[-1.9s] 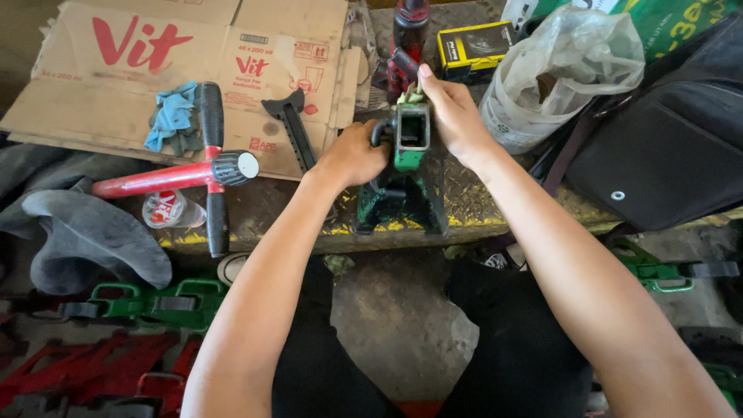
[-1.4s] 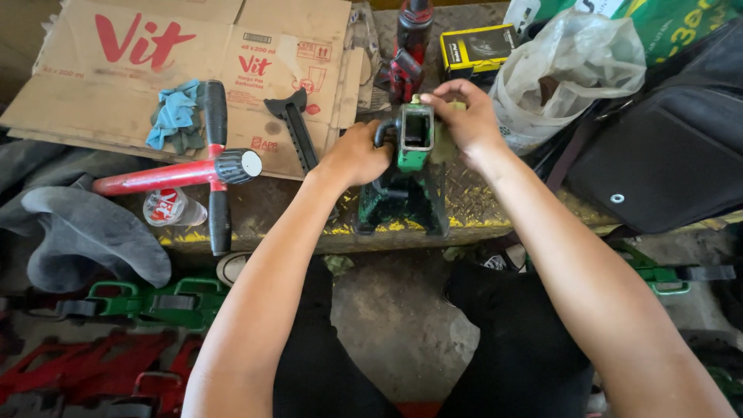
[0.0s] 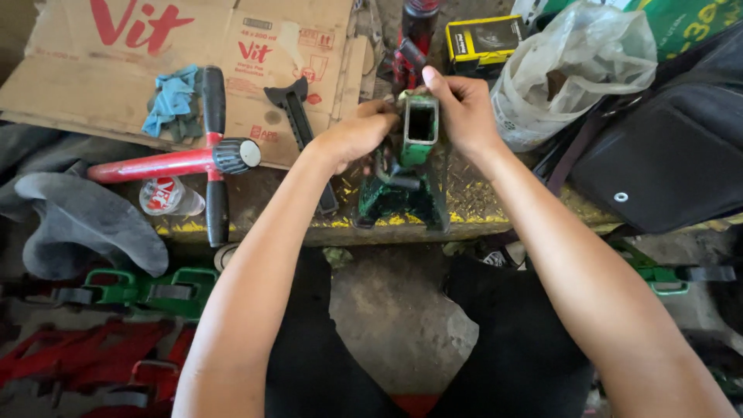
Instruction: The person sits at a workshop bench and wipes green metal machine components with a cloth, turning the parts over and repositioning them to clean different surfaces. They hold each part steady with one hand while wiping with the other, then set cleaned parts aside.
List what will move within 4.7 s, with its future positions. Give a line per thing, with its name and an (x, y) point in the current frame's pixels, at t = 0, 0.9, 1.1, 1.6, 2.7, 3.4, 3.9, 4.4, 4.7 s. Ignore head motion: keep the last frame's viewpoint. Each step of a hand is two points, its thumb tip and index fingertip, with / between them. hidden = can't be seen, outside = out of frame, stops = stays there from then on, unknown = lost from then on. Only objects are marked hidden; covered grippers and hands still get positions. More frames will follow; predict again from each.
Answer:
olive green cloth: (411, 95) (449, 136) (449, 137) (449, 135) (451, 151) (383, 107) (393, 103) (354, 143) (304, 182)
left hand: (395, 116)/(405, 118) (401, 123)/(387, 131) (399, 123)/(387, 130) (398, 124)/(385, 132) (431, 83)/(398, 68) (391, 120)/(401, 120) (395, 117)/(407, 119) (357, 138)/(354, 126) (304, 166)/(291, 135)
right hand: (428, 74)/(415, 93) (446, 125)/(443, 119) (452, 137)/(447, 133) (454, 160)/(454, 136) (459, 173)/(452, 151) (444, 116)/(437, 94) (437, 124)/(434, 102) (435, 117)/(437, 94) (429, 115)/(430, 94)

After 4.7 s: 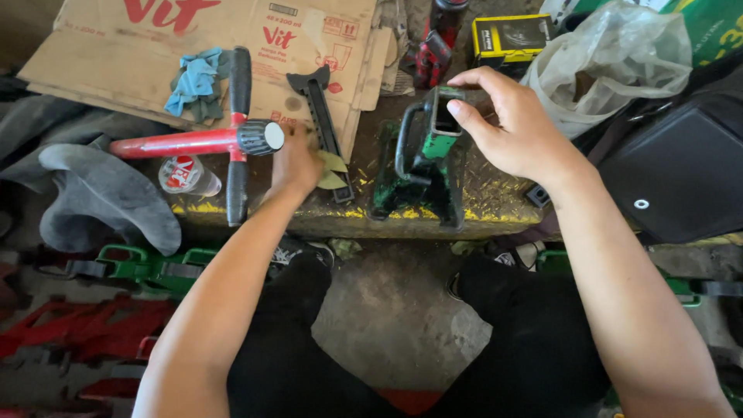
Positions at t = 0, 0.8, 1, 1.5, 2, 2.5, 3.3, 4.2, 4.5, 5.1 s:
olive green cloth: (325, 167) (306, 133) (299, 135) stops
black jack stand ratchet bar: (323, 125) (323, 125) (341, 108) (360, 69) (358, 22) (568, 197) (662, 36) (658, 27) (528, 44) (464, 117)
left hand: (316, 156)/(305, 125) (339, 132)/(296, 107) (332, 124)/(303, 117) (332, 103)/(318, 78) (346, 50)/(309, 11) (514, 198)/(556, 161) (433, 117)/(409, 138) (456, 112)/(442, 120) (428, 99)/(443, 123) (430, 99)/(440, 114)
right hand: (450, 109)/(452, 89) (440, 163)/(444, 90) (444, 157)/(444, 89) (442, 161)/(448, 86) (455, 115)/(476, 45) (611, 186)/(577, 159) outside (653, 83)/outside (493, 75)/(493, 3) (440, 161)/(452, 78)

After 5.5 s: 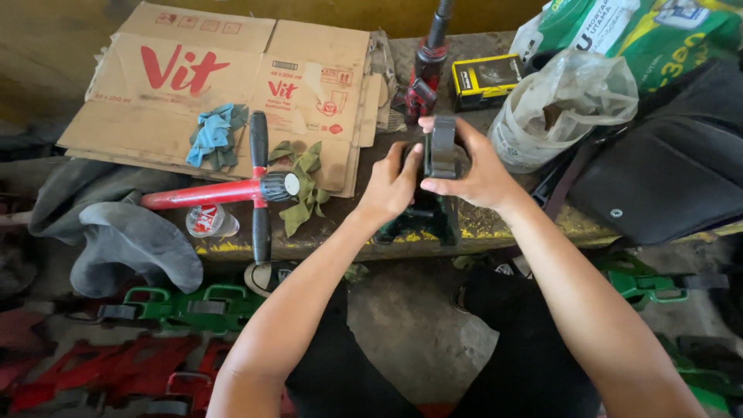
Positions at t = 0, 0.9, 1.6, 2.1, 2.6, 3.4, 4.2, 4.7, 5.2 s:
olive green cloth: (302, 183) (334, 156) (454, 139) (347, 90) (382, 119) (288, 126) (342, 151) (325, 148) (364, 144)
black jack stand ratchet bar: (441, 150) (432, 157) (437, 165) (441, 171) (440, 165) hidden (446, 147) (447, 144) (443, 155)
left hand: (419, 148)/(416, 151) (318, 165)/(320, 152) (449, 181)/(415, 127) (452, 185)/(420, 92) (449, 187)/(421, 85) (444, 178)/(430, 90) (455, 194)/(445, 111) stops
right hand: (426, 183)/(428, 121) (465, 135)/(461, 104) (452, 159)/(432, 119) (427, 140)/(419, 125) (439, 116)/(439, 135) (423, 174)/(412, 145) (429, 213)/(424, 200) (440, 199)/(422, 167) (488, 192)/(452, 167)

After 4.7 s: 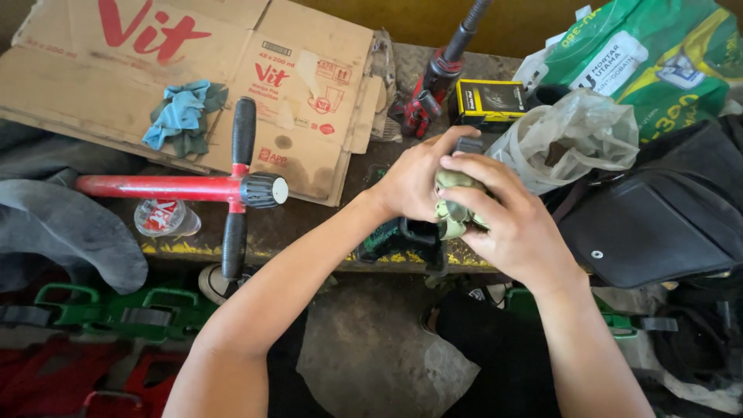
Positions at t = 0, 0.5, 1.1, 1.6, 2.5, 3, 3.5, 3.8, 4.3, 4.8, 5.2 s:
olive green cloth: (457, 202) (499, 214) (492, 181) (499, 202) (434, 139) (453, 150) (457, 160) (417, 82) (499, 121) hidden hidden
black jack stand ratchet bar: (467, 163) (461, 174) (461, 177) (457, 172) (461, 168) (469, 170) (463, 175) stops
left hand: (466, 213)/(476, 132) (469, 219)/(476, 129) (477, 228)/(476, 119) (475, 226)/(472, 110) (434, 158)/(448, 126) (446, 165)/(457, 137) (451, 172)/(458, 157) (409, 94)/(421, 69) (487, 137)/(495, 101) (483, 201)/(451, 110) (482, 198)/(440, 114)
right hand: (459, 225)/(451, 190) (512, 224)/(483, 194) (486, 195)/(482, 171) (493, 215)/(482, 195) (447, 215)/(475, 124) (447, 211)/(477, 124) (449, 215)/(486, 132) (471, 178)/(496, 134) (498, 135)/(509, 122) (471, 143)/(445, 142) (455, 150)/(438, 147)

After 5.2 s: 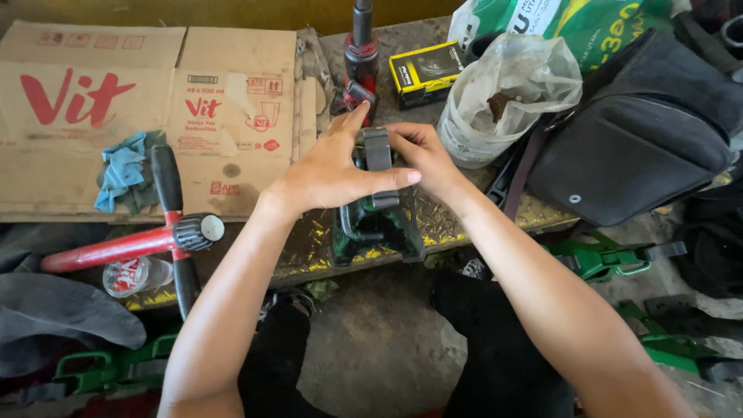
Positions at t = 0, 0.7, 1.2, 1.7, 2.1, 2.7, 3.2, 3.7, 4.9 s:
olive green cloth: hidden hidden hidden (419, 145) (415, 150) (410, 157) (406, 162) hidden (421, 164)
left hand: (409, 184)/(357, 102) (412, 168)/(387, 147) (414, 165)/(380, 138) (406, 154)/(407, 147) (401, 158)/(405, 134) (400, 151)/(404, 133) (398, 143)/(399, 139) (396, 144)/(398, 132) (397, 141)/(395, 153)
right hand: (389, 134)/(373, 135) (391, 153)/(388, 144) (396, 158)/(390, 154) (409, 152)/(405, 137) (406, 162)/(401, 160) (407, 162)/(398, 146) (415, 174)/(408, 159) (401, 164)/(392, 150) (411, 153)/(402, 140)

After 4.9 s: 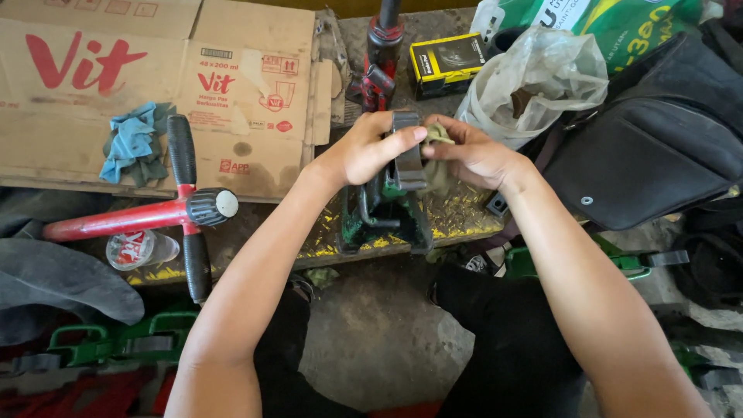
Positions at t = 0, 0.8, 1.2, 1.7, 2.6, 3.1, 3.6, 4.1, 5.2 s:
olive green cloth: (439, 158) (510, 160) (515, 110) hidden hidden (430, 229) (406, 198) (427, 241) (419, 232)
black jack stand ratchet bar: (409, 151) (406, 151) (406, 152) (406, 155) (410, 152) (405, 149) (403, 143) (404, 138) (410, 136)
left hand: (421, 132)/(415, 145) (415, 136)/(417, 150) (419, 140)/(426, 146) (413, 140)/(424, 122) (410, 136)/(418, 135) (407, 131)/(416, 131) (405, 124)/(414, 127) (404, 120)/(414, 123) (410, 120)/(417, 119)
right hand: (429, 146)/(421, 133) (483, 162)/(495, 166) (515, 83)/(522, 102) (420, 137)/(412, 125) (434, 151)/(436, 146) (430, 205)/(423, 199) (417, 182)/(409, 169) (422, 241)/(436, 214) (413, 243)/(434, 215)

